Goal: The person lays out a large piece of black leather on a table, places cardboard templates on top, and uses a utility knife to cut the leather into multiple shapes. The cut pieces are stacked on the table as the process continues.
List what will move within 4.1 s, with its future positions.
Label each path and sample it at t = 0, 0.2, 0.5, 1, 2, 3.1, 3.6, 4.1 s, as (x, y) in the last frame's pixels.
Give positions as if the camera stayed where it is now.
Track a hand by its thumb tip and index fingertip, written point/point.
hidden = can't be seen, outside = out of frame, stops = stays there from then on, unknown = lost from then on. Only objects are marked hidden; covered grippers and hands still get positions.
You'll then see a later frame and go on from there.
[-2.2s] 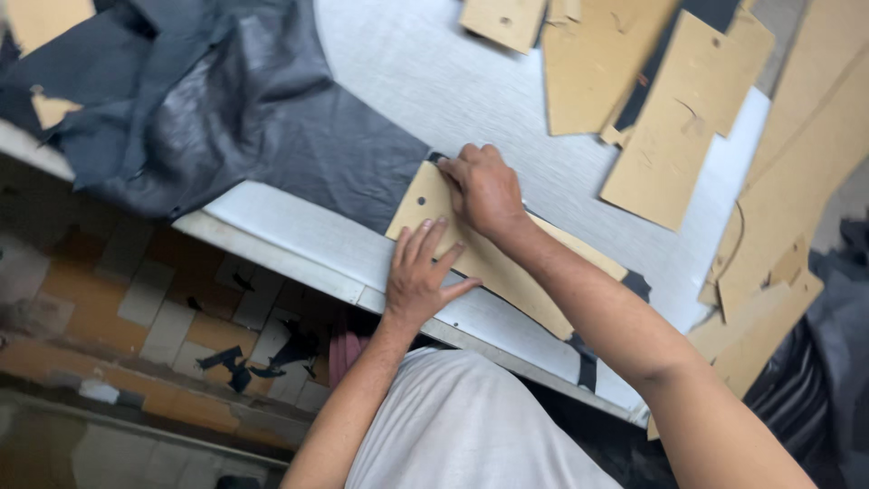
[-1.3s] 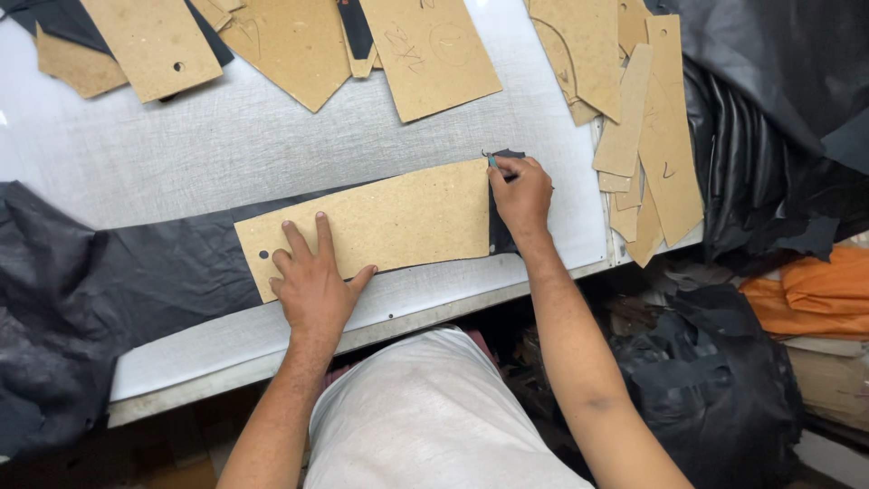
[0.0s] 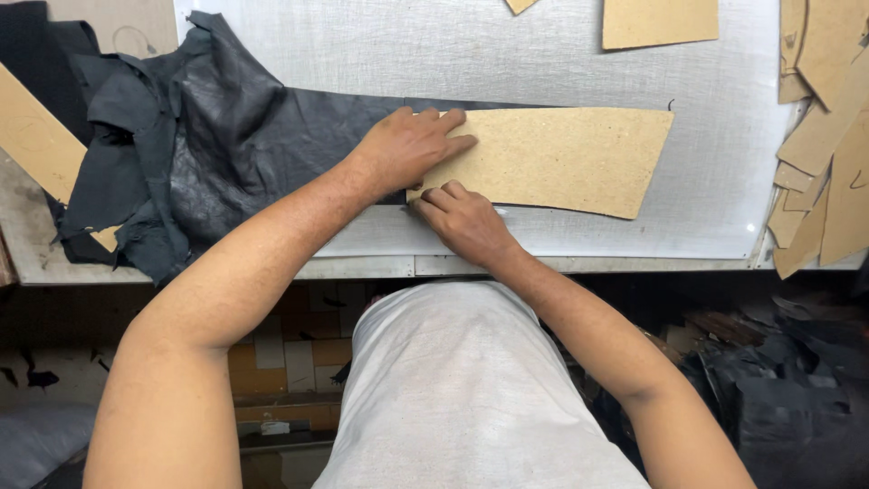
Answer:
large black leather hide: (217, 149) (217, 149) (217, 149) (217, 149) (217, 149) (342, 144) (453, 126) outside
teal utility knife: (414, 201) (483, 207) (562, 224) (682, 249) (669, 219) (784, 139) stops
left hand: (428, 155)/(466, 137) (425, 167)/(470, 141) (424, 168)/(467, 145) (486, 141)/(470, 138) (566, 100)/(591, 26) (325, 157)/(318, 153) outside/(376, 30) outside
right hand: (428, 217)/(417, 202) (432, 215)/(423, 206) (580, 213)/(567, 207) (647, 238)/(651, 223) (645, 211)/(648, 201) (420, 212)/(418, 183) (551, 156)/(536, 120) (640, 191)/(655, 131)

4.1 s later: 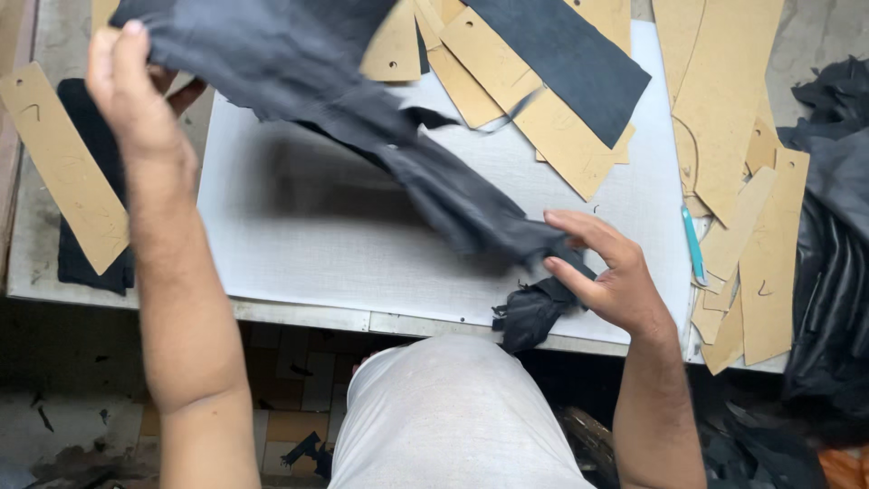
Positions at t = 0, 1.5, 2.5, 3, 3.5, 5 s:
large black leather hide: (333, 95) (325, 176) (338, 216) (331, 222) (271, 448) (340, 192)
left hand: (139, 45)/(160, 54) (318, 205)/(293, 216) (291, 205)/(283, 188) (288, 219)/(258, 218) outside (215, 156)/(198, 125)
right hand: (552, 263)/(558, 216) (540, 257)/(553, 238) (574, 247)/(580, 247) (568, 244)/(572, 246) (379, 219)/(344, 257) (595, 267)/(595, 252)

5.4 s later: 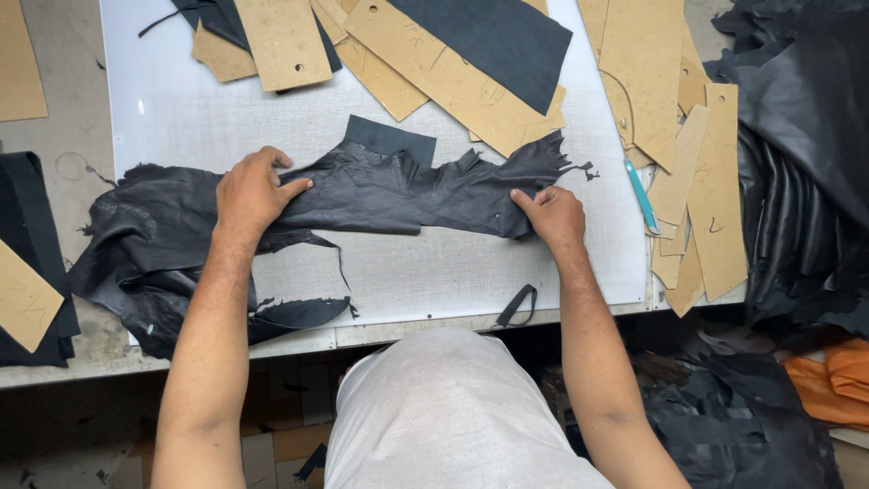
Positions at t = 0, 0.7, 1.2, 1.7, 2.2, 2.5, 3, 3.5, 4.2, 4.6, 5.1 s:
large black leather hide: (319, 201) (318, 206) (324, 208) (335, 216) (336, 226) (325, 226) stops
teal utility knife: (641, 196) (641, 196) (641, 196) (641, 196) (641, 196) (641, 196) (630, 217) (690, 212) (546, 227) (552, 251) (558, 248)
small tapered cardboard template: (680, 166) (680, 166) (680, 166) (680, 166) (680, 166) (680, 166) (680, 166) (685, 161) (479, 239) (480, 227) (483, 224)
left hand: (308, 188)/(286, 169) (236, 156)/(218, 140) (316, 267)/(289, 262) (314, 277)/(296, 255) (470, 300)/(452, 222) (556, 301)/(554, 221) (499, 278)/(485, 211) (555, 305)/(550, 234) (419, 258)/(418, 239) (421, 254)/(425, 241) (422, 254)/(425, 241)
right hand: (519, 198)/(539, 212) (515, 250)/(512, 236) (509, 246)/(529, 224) (508, 253)/(527, 234) (539, 230)/(544, 234) (591, 218)/(594, 214) (635, 235)/(642, 219) (656, 204)/(691, 214) (529, 229)/(536, 208) (531, 249)/(535, 233) (544, 242)/(539, 226)

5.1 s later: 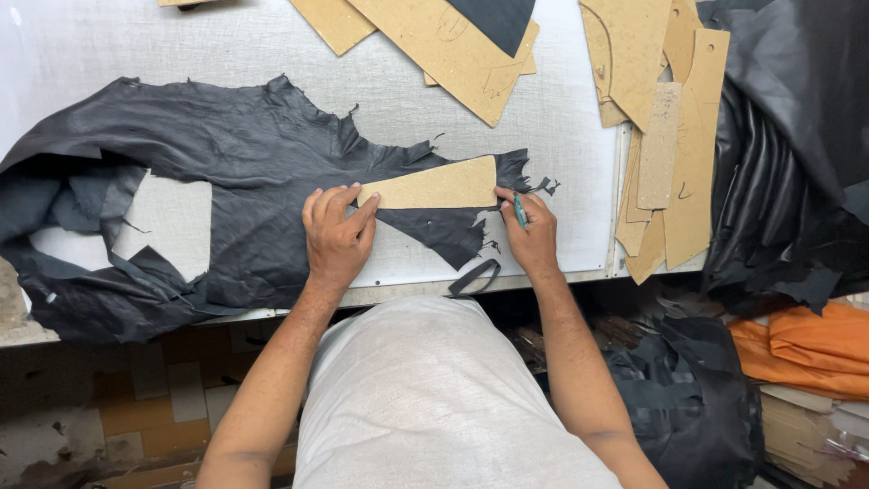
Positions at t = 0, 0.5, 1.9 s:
teal utility knife: (520, 211) (423, 171) (373, 177)
small tapered cardboard template: (432, 186) (387, 194) (387, 194)
left hand: (373, 213)/(376, 199) (447, 248)/(431, 202) (451, 256)/(430, 214)
right hand: (506, 204)/(502, 186) (435, 179)/(425, 166) (394, 189)/(377, 176)

